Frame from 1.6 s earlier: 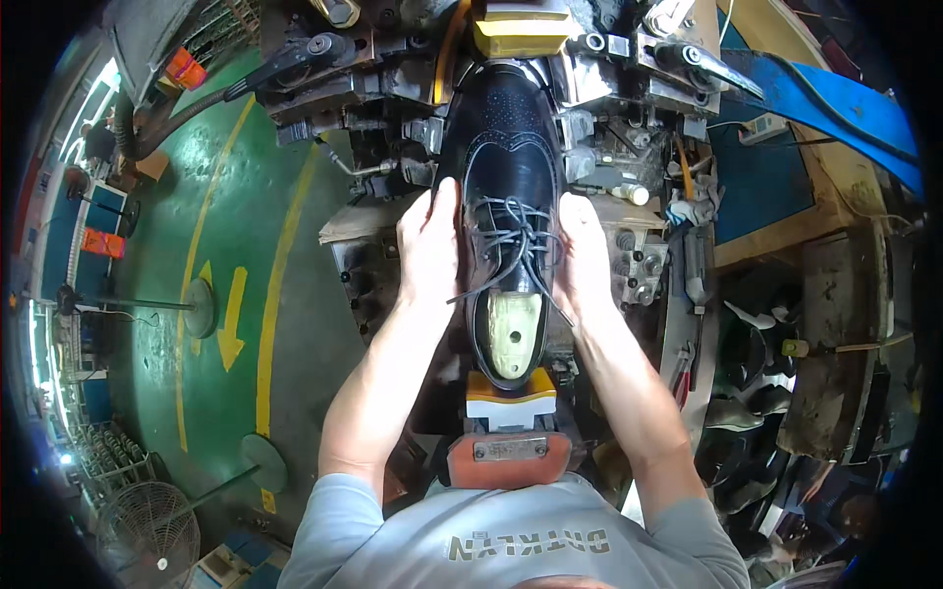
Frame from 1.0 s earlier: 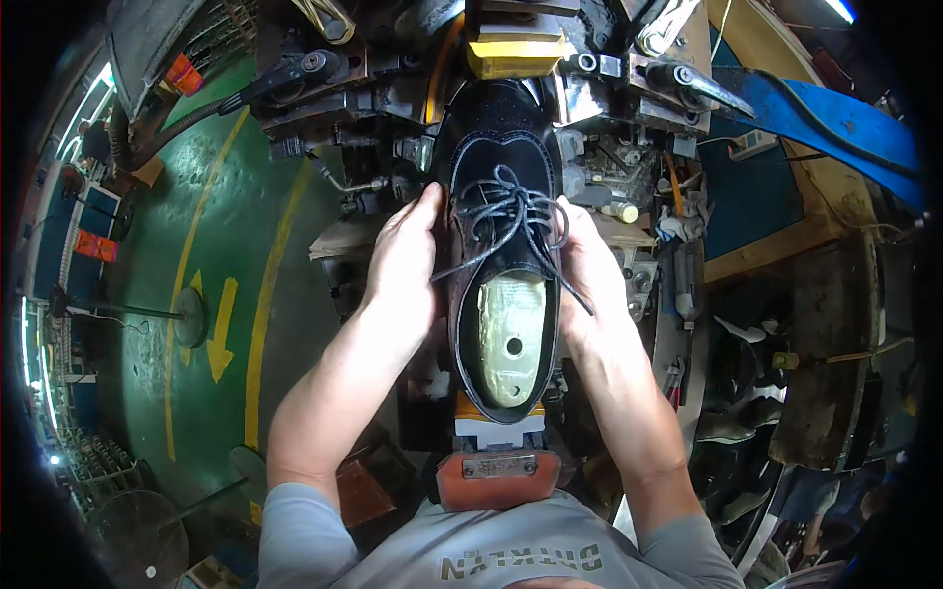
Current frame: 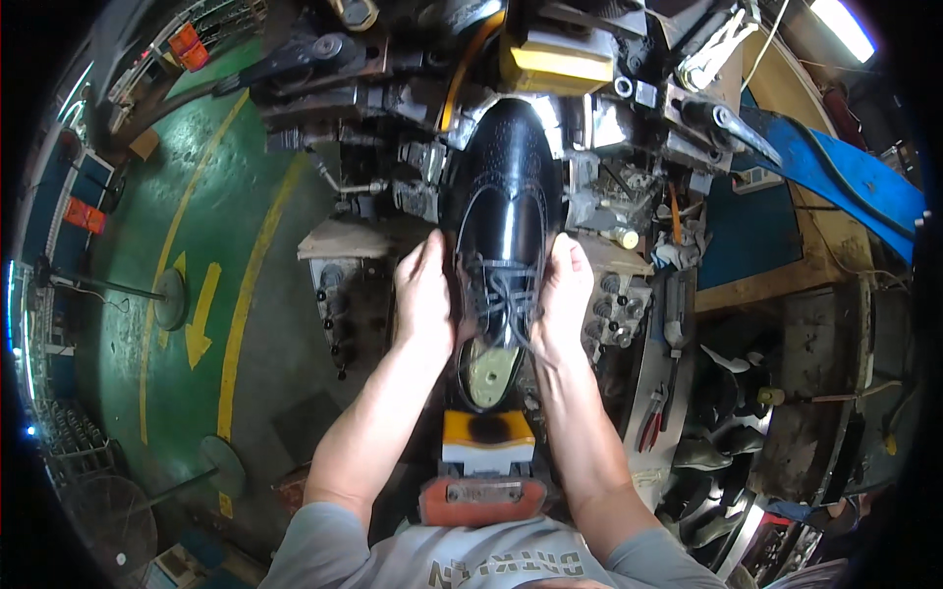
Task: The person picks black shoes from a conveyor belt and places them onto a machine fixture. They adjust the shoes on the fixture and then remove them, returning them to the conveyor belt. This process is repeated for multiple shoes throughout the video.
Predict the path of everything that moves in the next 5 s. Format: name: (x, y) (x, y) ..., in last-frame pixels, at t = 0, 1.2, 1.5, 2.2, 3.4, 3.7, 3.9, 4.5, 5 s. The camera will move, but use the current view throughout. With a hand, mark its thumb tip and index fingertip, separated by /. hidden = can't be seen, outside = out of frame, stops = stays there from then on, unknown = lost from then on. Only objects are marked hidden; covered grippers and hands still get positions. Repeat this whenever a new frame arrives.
black brogue shoe on a green last: (501, 250) (501, 275) (501, 275) (501, 275) (501, 275) (501, 275) hidden hidden hidden
black leather shoe on a green last: hidden hidden hidden hidden (600, 514) (645, 535) (651, 567) outside outside
left hand: (436, 232)/(461, 232) (322, 282)/(297, 267) (307, 300)/(291, 273) (470, 435)/(467, 412) outside/(623, 536) (676, 543)/(667, 540) (670, 536)/(658, 543) (647, 567)/(637, 567) outside
right hand: (562, 234)/(548, 245) (617, 346)/(623, 348) (612, 351)/(610, 350) (589, 411)/(587, 405) outside/(616, 544) outside/(636, 564) outside/(679, 569) outside outside

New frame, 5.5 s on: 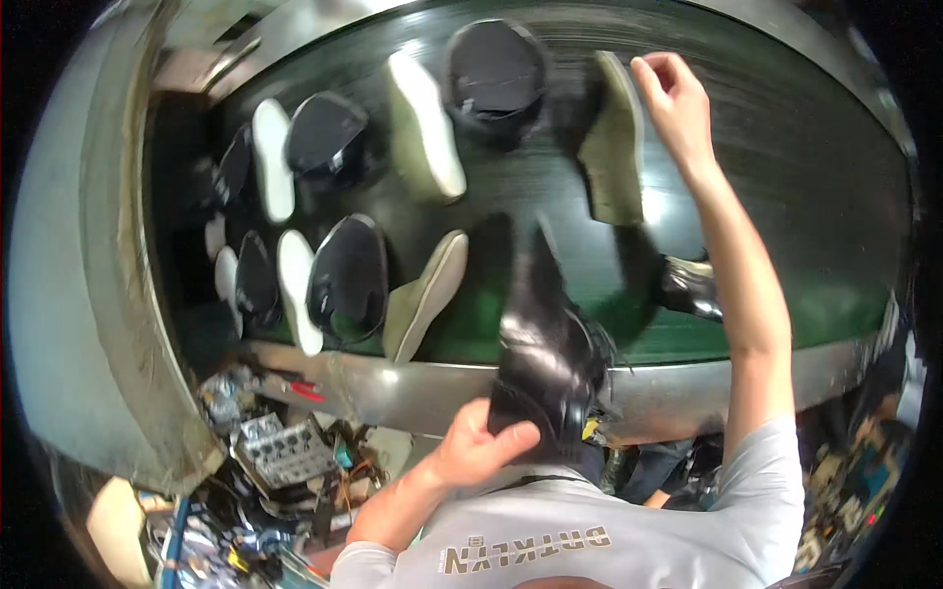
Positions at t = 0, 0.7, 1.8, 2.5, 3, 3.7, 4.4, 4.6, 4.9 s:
black lace-up shoe upper: (545, 353) (397, 479) (340, 517) (289, 542) (282, 561) (266, 539) (267, 534) stops
pale green shoe last: (614, 144) (615, 334) (384, 536) (337, 573) (315, 576) (289, 550) stops
left hand: (534, 431)/(547, 412) (354, 472)/(375, 475) (347, 522)/(363, 506) (296, 537)/(304, 540) (285, 564)/(284, 557) (268, 548)/(266, 544) (270, 542)/(265, 535) stops
right hand: (628, 64)/(642, 63) (608, 342)/(637, 291) (318, 460)/(320, 447) (251, 509)/(259, 508) (268, 549)/(279, 546) (253, 525)/(256, 525) (251, 524)/(256, 524) stops

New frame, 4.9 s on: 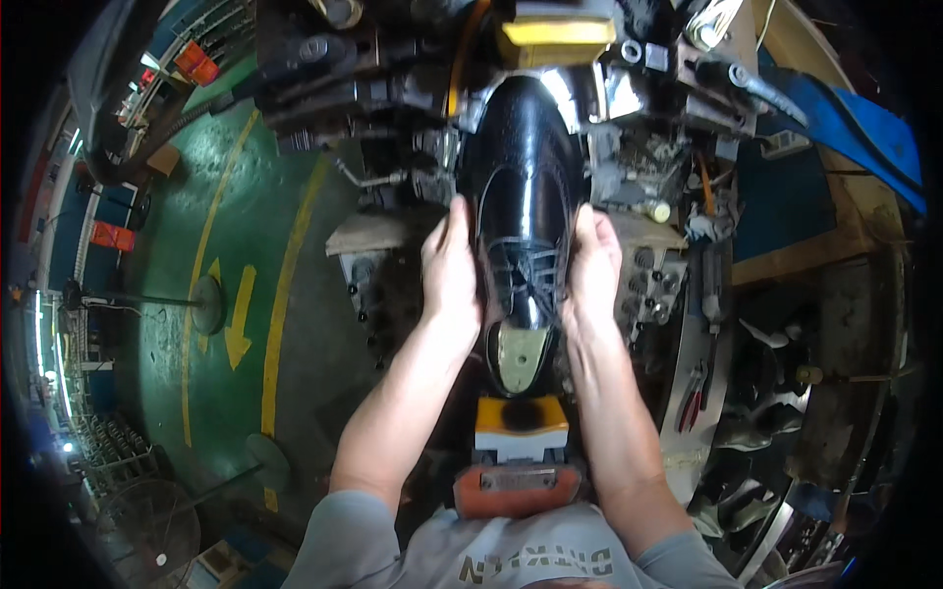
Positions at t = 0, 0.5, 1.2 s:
left hand: (456, 198)/(489, 195) (460, 203)/(487, 203) (457, 231)/(481, 225)
right hand: (589, 204)/(575, 214) (583, 201)/(569, 208) (596, 230)/(568, 219)

